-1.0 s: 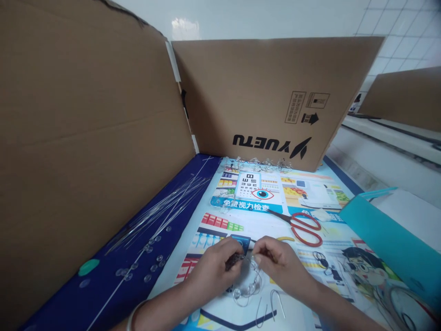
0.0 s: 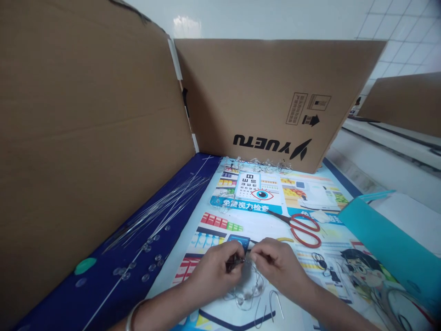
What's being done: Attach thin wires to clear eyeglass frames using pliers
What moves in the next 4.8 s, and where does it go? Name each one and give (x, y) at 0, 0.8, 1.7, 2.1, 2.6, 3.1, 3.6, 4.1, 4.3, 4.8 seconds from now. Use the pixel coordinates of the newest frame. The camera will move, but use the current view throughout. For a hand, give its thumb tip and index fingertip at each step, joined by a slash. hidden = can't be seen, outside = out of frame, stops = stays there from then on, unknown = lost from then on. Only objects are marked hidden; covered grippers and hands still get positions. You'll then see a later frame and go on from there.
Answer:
wire loop ornament with clear beads: (247, 283) (246, 287) (245, 290) (244, 288) (241, 282) (240, 286) (238, 289) (242, 292) (242, 293) (240, 295)
left hand: (235, 265)/(242, 264) (236, 267)/(241, 267) (242, 268)/(244, 270) (240, 262)/(245, 270) (237, 256)/(238, 264) (242, 255)/(239, 262) (240, 252)/(238, 262) (235, 271)/(245, 277) (233, 274)/(245, 278) (233, 266)/(239, 276)
right hand: (258, 256)/(253, 262) (255, 257)/(254, 267) (258, 259)/(253, 266) (252, 262)/(250, 269) (292, 231)/(286, 223) (254, 273)/(249, 260) (248, 272)/(245, 266) (250, 274)/(251, 271) (250, 273)/(251, 271) (250, 276)/(241, 258)

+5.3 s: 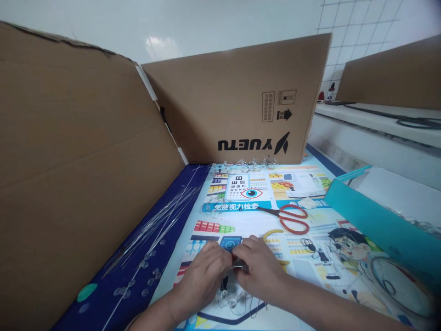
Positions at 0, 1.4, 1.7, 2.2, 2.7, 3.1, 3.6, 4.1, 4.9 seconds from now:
wire loop ornament with clear beads: (233, 291) (232, 291) (234, 289) (234, 290) (238, 285) (236, 282) (235, 283) (234, 277) (232, 280)
left hand: (224, 265)/(232, 271) (229, 262)/(233, 266) (229, 262)/(234, 268) (227, 261)/(230, 270) (227, 262)/(232, 267) (226, 262)/(232, 267) (227, 259)/(231, 265) (225, 256)/(228, 261) (225, 254)/(230, 258)
right hand: (243, 270)/(237, 265) (242, 263)/(242, 268) (243, 264)/(242, 267) (244, 265)/(242, 268) (269, 228)/(267, 216) (282, 222)/(279, 210) (289, 230)/(283, 215) (274, 256)/(265, 229) (261, 251)/(265, 247)

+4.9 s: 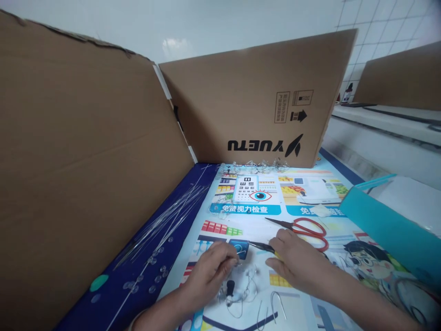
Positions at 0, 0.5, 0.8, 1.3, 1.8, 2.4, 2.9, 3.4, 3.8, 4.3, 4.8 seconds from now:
yellow-handled pliers: (271, 249) (263, 264) (260, 270) (258, 270) (256, 271) (254, 270) (261, 260) (259, 265) stops
right hand: (270, 259)/(274, 255) (264, 272)/(269, 265) (261, 277)/(267, 269) (259, 277)/(264, 274) (258, 279)/(263, 276) (261, 280)/(261, 278) (263, 266)/(268, 265) (265, 271)/(263, 262) (270, 272)/(263, 263) (268, 270)/(266, 268) (265, 267)/(268, 268)

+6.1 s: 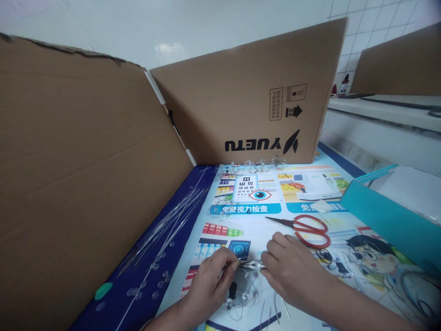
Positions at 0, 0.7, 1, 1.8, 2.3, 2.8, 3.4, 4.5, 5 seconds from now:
wire loop ornament with clear beads: (242, 288) (241, 288) (243, 286) (238, 283) (242, 282) (241, 283) (239, 285) (244, 295) (243, 297)
yellow-handled pliers: (260, 266) (260, 266) (261, 263) (273, 243) stops
left hand: (234, 264)/(237, 268) (235, 267)/(239, 271) (232, 261)/(234, 268) (233, 258)/(236, 265) (237, 262)/(243, 270) (236, 261)/(242, 270) (237, 255)/(238, 263) (238, 265)/(245, 268) (236, 268)/(239, 278)
right hand: (263, 270)/(269, 267) (264, 272)/(270, 270) (264, 266)/(270, 265) (252, 294)/(248, 289) (254, 292)/(251, 289) (255, 292)/(251, 291) (253, 282)/(249, 267) (256, 271)/(255, 275) (256, 271)/(251, 272)

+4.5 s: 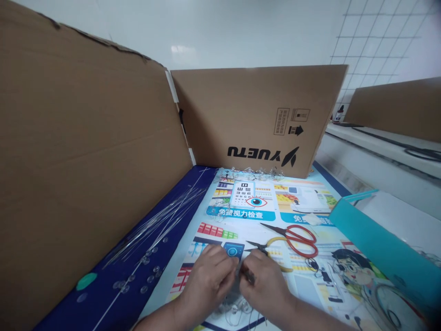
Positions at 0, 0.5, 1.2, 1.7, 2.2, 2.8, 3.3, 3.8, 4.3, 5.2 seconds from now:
wire loop ornament with clear beads: (235, 295) (234, 298) (234, 300) (234, 296) (231, 285) (230, 284) (231, 283) (230, 287) (226, 292) (224, 294)
red-handled scissors: (289, 234) (289, 234) (289, 234) (289, 234) (286, 234) (288, 237) (291, 245) stops
yellow-handled pliers: (266, 247) (266, 247) (266, 247) (266, 247) (266, 247) (267, 254) (264, 257) (257, 270) (252, 279) (253, 273)
left hand: (232, 265)/(239, 270) (230, 268)/(232, 279) (229, 275)/(234, 282) (229, 268)/(233, 276) (226, 260)/(229, 267) (222, 260)/(229, 263) (223, 260)/(227, 266) (225, 264)/(230, 267) (225, 266)/(227, 272) (228, 263)/(227, 270)
right hand: (248, 274)/(247, 277) (248, 274)/(243, 274) (246, 279)/(244, 276) (244, 284)/(245, 272) (293, 247)/(286, 230) (276, 265)/(266, 249) (269, 258)/(268, 257) (254, 279)/(258, 270) (253, 287)/(256, 277) (254, 279)/(255, 271)

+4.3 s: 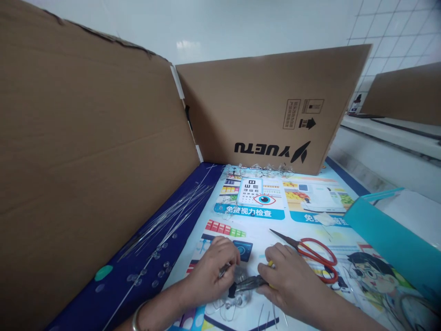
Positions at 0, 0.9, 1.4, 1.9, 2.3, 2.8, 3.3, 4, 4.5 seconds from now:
yellow-handled pliers: (261, 280) (262, 275) (264, 270) (263, 271) (262, 273) (262, 273) (262, 272) (267, 261) (263, 270)
right hand: (263, 289)/(265, 279) (264, 281)/(264, 272) (263, 275)/(266, 268) (263, 276)/(267, 271) (263, 277)/(268, 273) (263, 278)/(268, 277) (263, 277)/(266, 275) (270, 264)/(275, 263) (264, 275)/(269, 271)

